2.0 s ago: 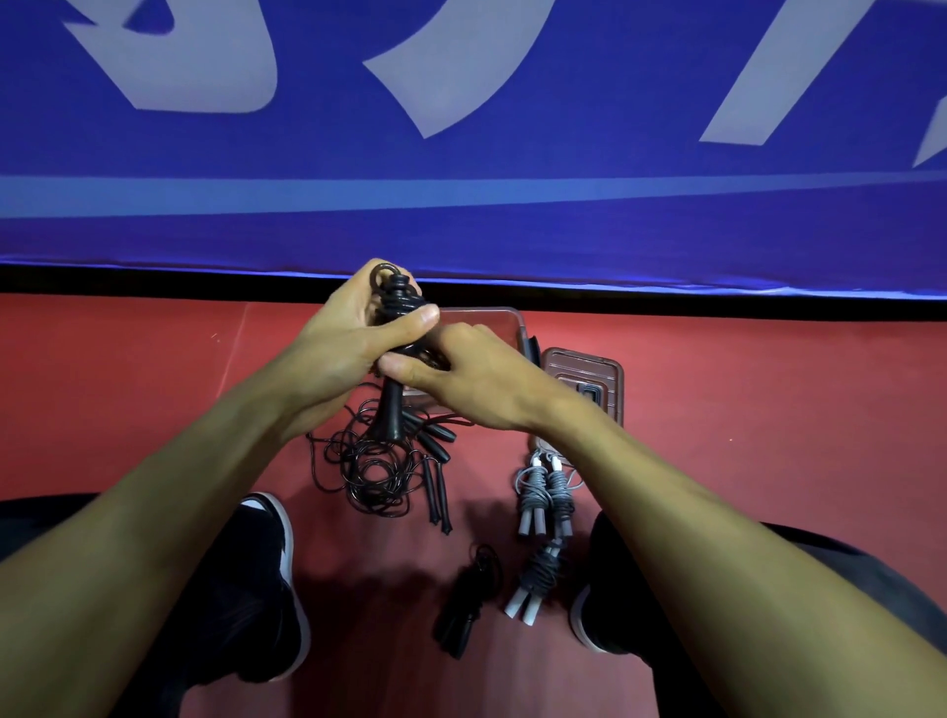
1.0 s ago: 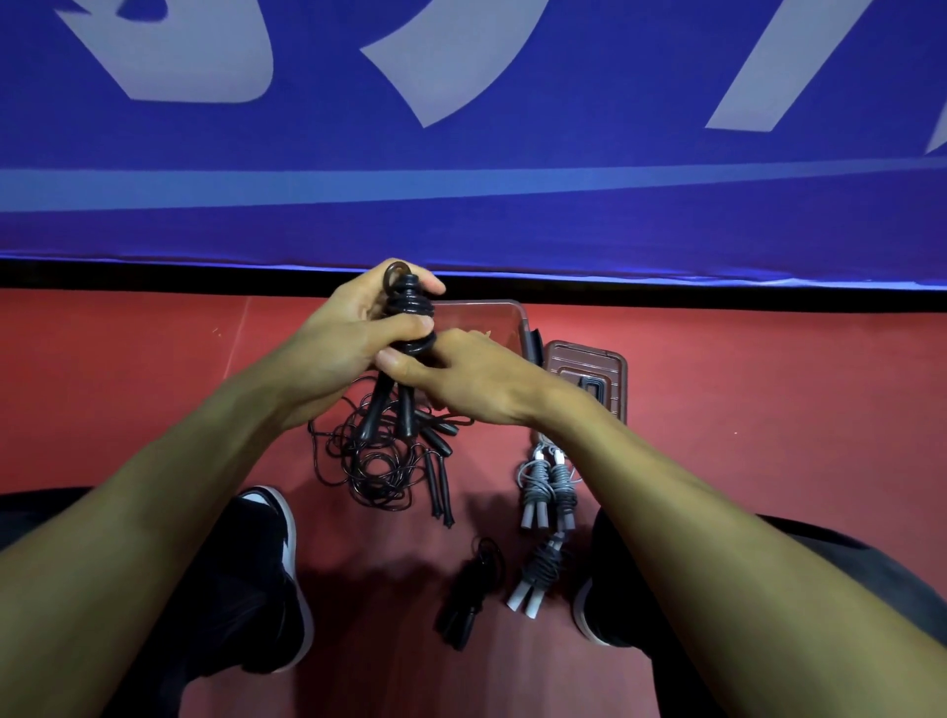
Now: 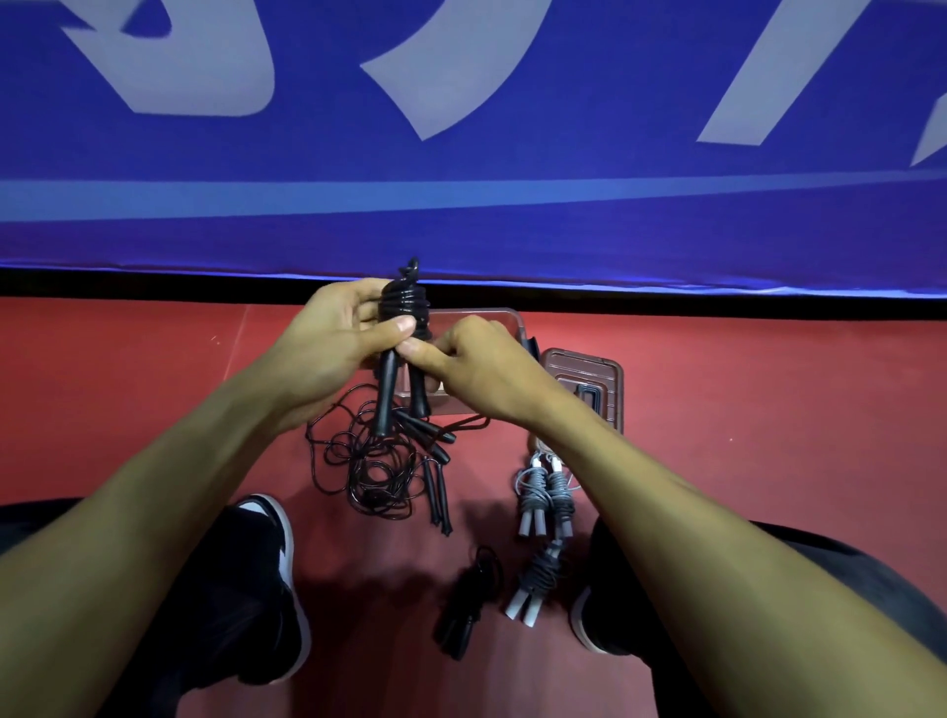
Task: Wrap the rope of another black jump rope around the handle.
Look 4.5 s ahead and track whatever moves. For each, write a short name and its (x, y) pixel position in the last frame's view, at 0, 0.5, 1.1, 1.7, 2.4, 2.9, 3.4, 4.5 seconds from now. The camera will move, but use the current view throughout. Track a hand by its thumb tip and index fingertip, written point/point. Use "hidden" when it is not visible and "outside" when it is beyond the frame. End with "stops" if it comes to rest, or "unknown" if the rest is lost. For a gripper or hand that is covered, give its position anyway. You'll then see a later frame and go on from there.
black jump rope with thick handles: (402, 323) (376, 306) (389, 310) (408, 313) (423, 322) (393, 315) (408, 312) (414, 312)
left hand: (410, 328)/(424, 304) (428, 306)/(399, 278) (439, 317)/(404, 303) (416, 318)/(427, 306) (428, 311)/(450, 327) (449, 324)/(399, 294) (439, 333)/(413, 299) (459, 308)/(435, 289)
right hand: (399, 342)/(452, 392) (374, 357)/(456, 377) (381, 358)/(453, 380) (403, 348)/(448, 400) (390, 363)/(401, 381) (387, 361)/(431, 385) (403, 345)/(465, 373) (383, 365)/(411, 367)

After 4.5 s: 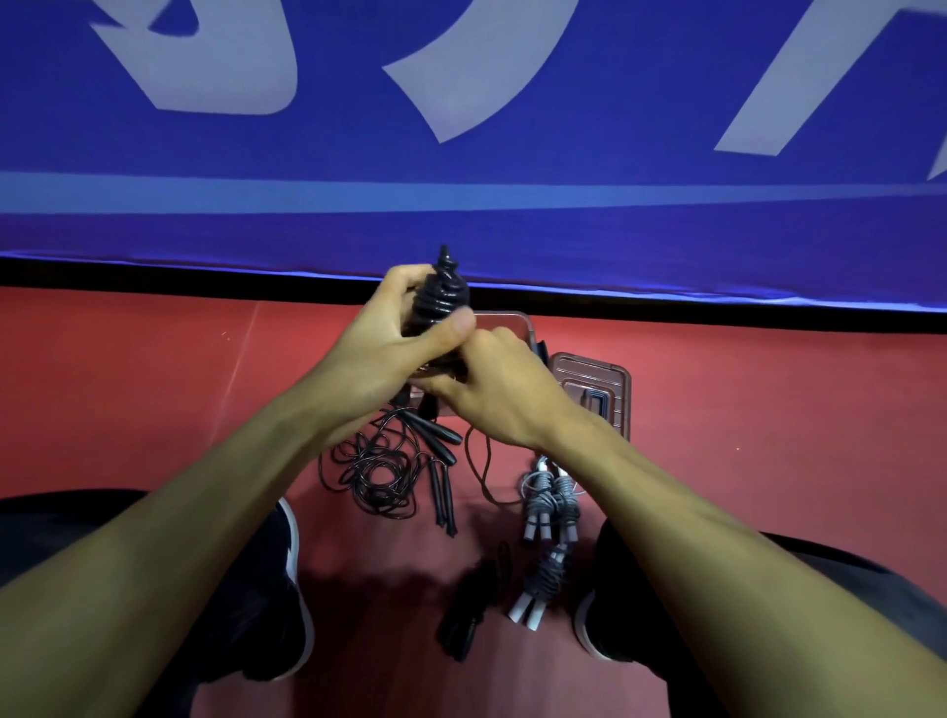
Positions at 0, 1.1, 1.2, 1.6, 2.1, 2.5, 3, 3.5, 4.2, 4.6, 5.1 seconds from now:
black jump rope with thick handles: (435, 314) (443, 323) (438, 318) (422, 317) (428, 344) (424, 314) (427, 328) (430, 321) (415, 311) (420, 327) (418, 307)
left hand: (482, 311)/(456, 291) (449, 284)/(473, 307) (424, 280)/(460, 300) (473, 337)/(465, 297) (460, 305)/(454, 307) (478, 332)/(423, 310) (440, 302)/(454, 297) (475, 327)/(454, 313) (470, 326)/(412, 283) (432, 285)/(453, 302) (462, 318)/(425, 279)
right hand: (403, 365)/(428, 368) (409, 357)/(432, 386) (415, 352)/(441, 386) (416, 382)/(425, 390) (411, 372)/(418, 376) (395, 364)/(435, 374) (418, 353)/(437, 388) (400, 379)/(427, 380) (398, 374)/(411, 366) (415, 362)/(422, 372) (400, 360)/(426, 369)

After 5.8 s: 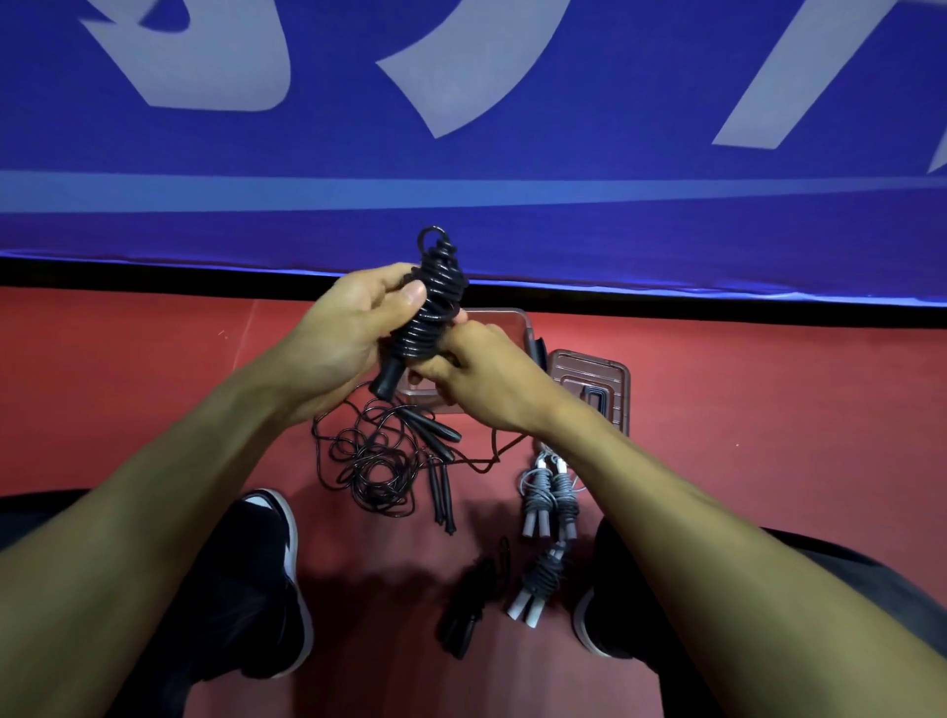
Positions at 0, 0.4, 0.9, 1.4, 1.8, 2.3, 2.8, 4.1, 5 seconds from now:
black jump rope with thick handles: (425, 318) (413, 310) (415, 331) (399, 337) (423, 325) (405, 335) (404, 361) (419, 335) (384, 302)
left hand: (425, 290)/(453, 298) (454, 325)/(437, 292) (426, 289)/(449, 283) (451, 303)/(400, 289) (428, 292)/(457, 295) (448, 310)/(401, 290) (450, 332)/(454, 298) (422, 285)/(439, 283) (441, 297)/(390, 279)
right hand: (408, 356)/(430, 377) (428, 389)/(417, 384) (399, 370)/(399, 367) (385, 379)/(426, 387) (408, 368)/(406, 358) (386, 383)/(421, 387) (372, 399)/(379, 354) (381, 384)/(434, 391) (377, 381)/(422, 398)

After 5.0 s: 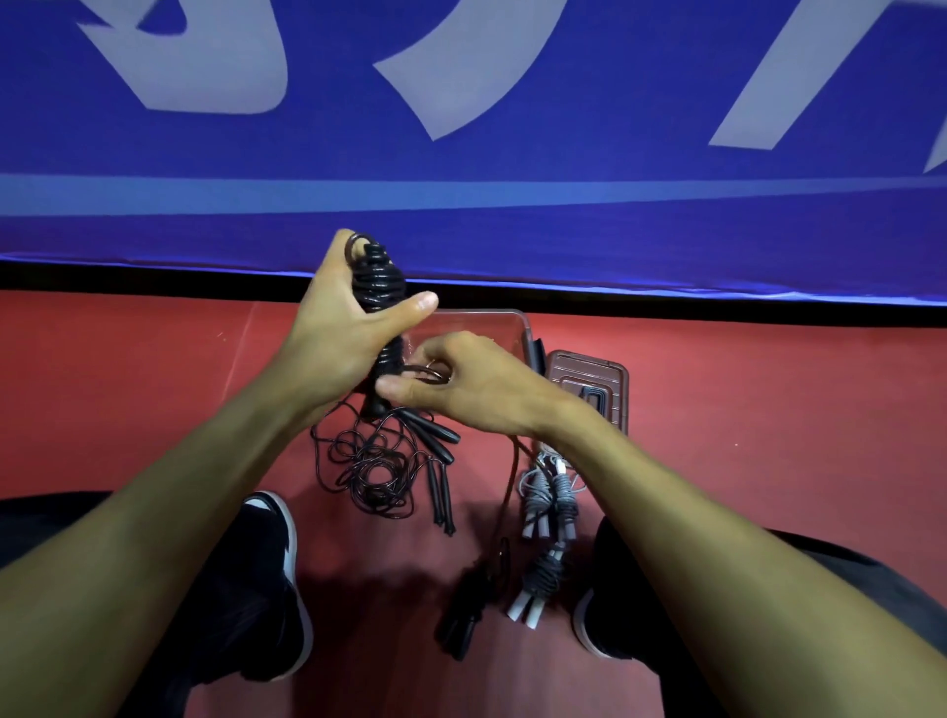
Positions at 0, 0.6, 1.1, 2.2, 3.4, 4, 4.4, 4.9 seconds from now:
black jump rope with thick handles: (382, 303) (384, 314) (405, 311) (390, 320) (392, 337) (412, 326) (391, 325) (390, 324)
left hand: (438, 299)/(387, 281) (406, 271)/(409, 249) (399, 267)/(420, 270) (427, 285)/(407, 271) (433, 290)/(426, 287) (416, 283)/(444, 275) (426, 283)/(408, 272) (420, 273)/(413, 274)
right hand: (375, 382)/(420, 400) (397, 337)/(458, 383) (396, 341)/(450, 381) (394, 328)/(448, 380) (380, 360)/(415, 397) (397, 347)/(404, 373) (377, 342)/(434, 392) (391, 334)/(435, 392)

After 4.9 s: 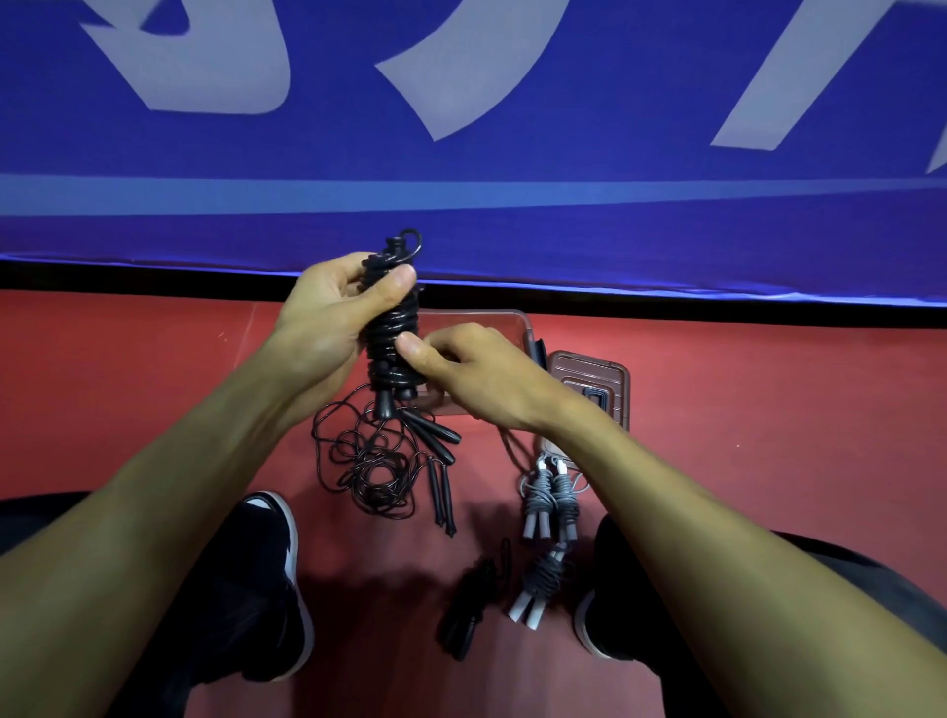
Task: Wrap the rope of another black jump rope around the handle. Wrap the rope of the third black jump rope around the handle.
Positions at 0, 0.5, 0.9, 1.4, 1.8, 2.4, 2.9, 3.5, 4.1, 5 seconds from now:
black jump rope with thick handles: (392, 324) (386, 335) (401, 335) (404, 321) (412, 340) (414, 346) (463, 388) (490, 451) (490, 494) (474, 511)
black jump rope with slim handles: (442, 496) (442, 496) (442, 496) (442, 496) (442, 496) (442, 496) (442, 496) (442, 496) (442, 496) (437, 472)
left hand: (422, 273)/(414, 274) (429, 293)/(391, 270) (404, 260)/(436, 266) (465, 318)/(420, 282) (428, 289)/(453, 287) (427, 276)/(449, 280) (515, 352)/(483, 319) (487, 430)/(493, 457) (481, 475)/(488, 488) (434, 496)/(431, 487)
right hand: (393, 334)/(437, 393) (394, 406)/(405, 392) (439, 388)/(418, 397) (389, 396)/(388, 365) (406, 375)/(401, 376) (411, 357)/(431, 394) (456, 416)/(474, 412) (483, 455)/(496, 479) (483, 494)/(499, 495) (449, 495)/(435, 495)

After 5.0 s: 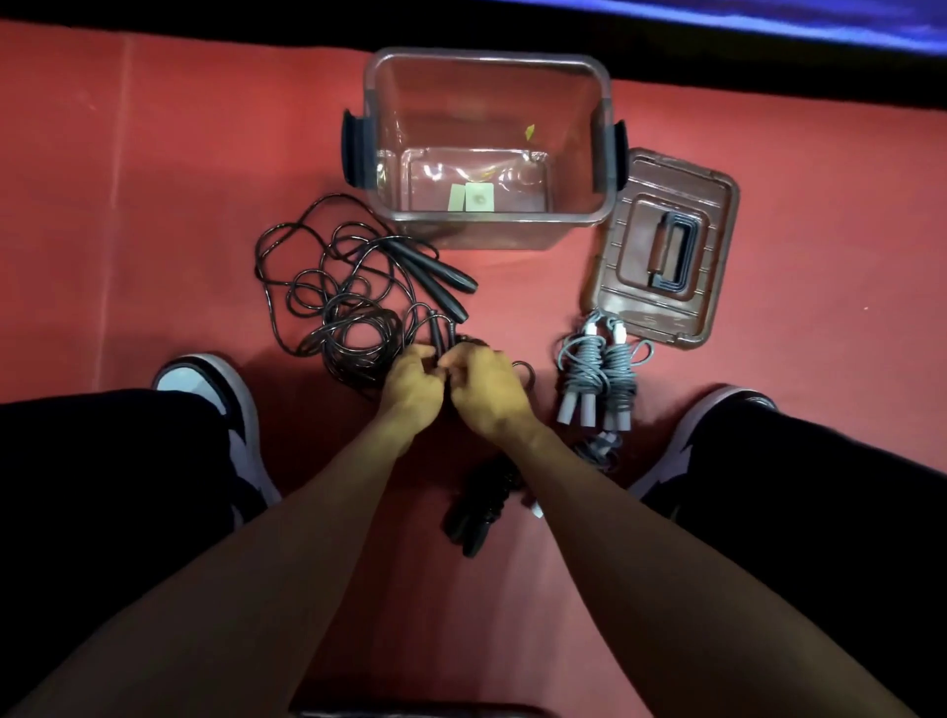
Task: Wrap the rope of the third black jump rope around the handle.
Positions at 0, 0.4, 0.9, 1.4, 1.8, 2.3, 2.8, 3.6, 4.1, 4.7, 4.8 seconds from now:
black jump rope with thick handles: (530, 588) outside stops
black jump rope with slim handles: (444, 343) (445, 354) (445, 361) (383, 265) hidden hidden hidden hidden hidden hidden hidden
left hand: (439, 370)/(435, 355) (438, 373)/(436, 352) (449, 356)/(447, 358) (397, 242)/(424, 274) unknown
right hand: (461, 375)/(440, 372) (456, 387)/(454, 374) (464, 378)/(450, 369) (494, 188)/(450, 97) unknown

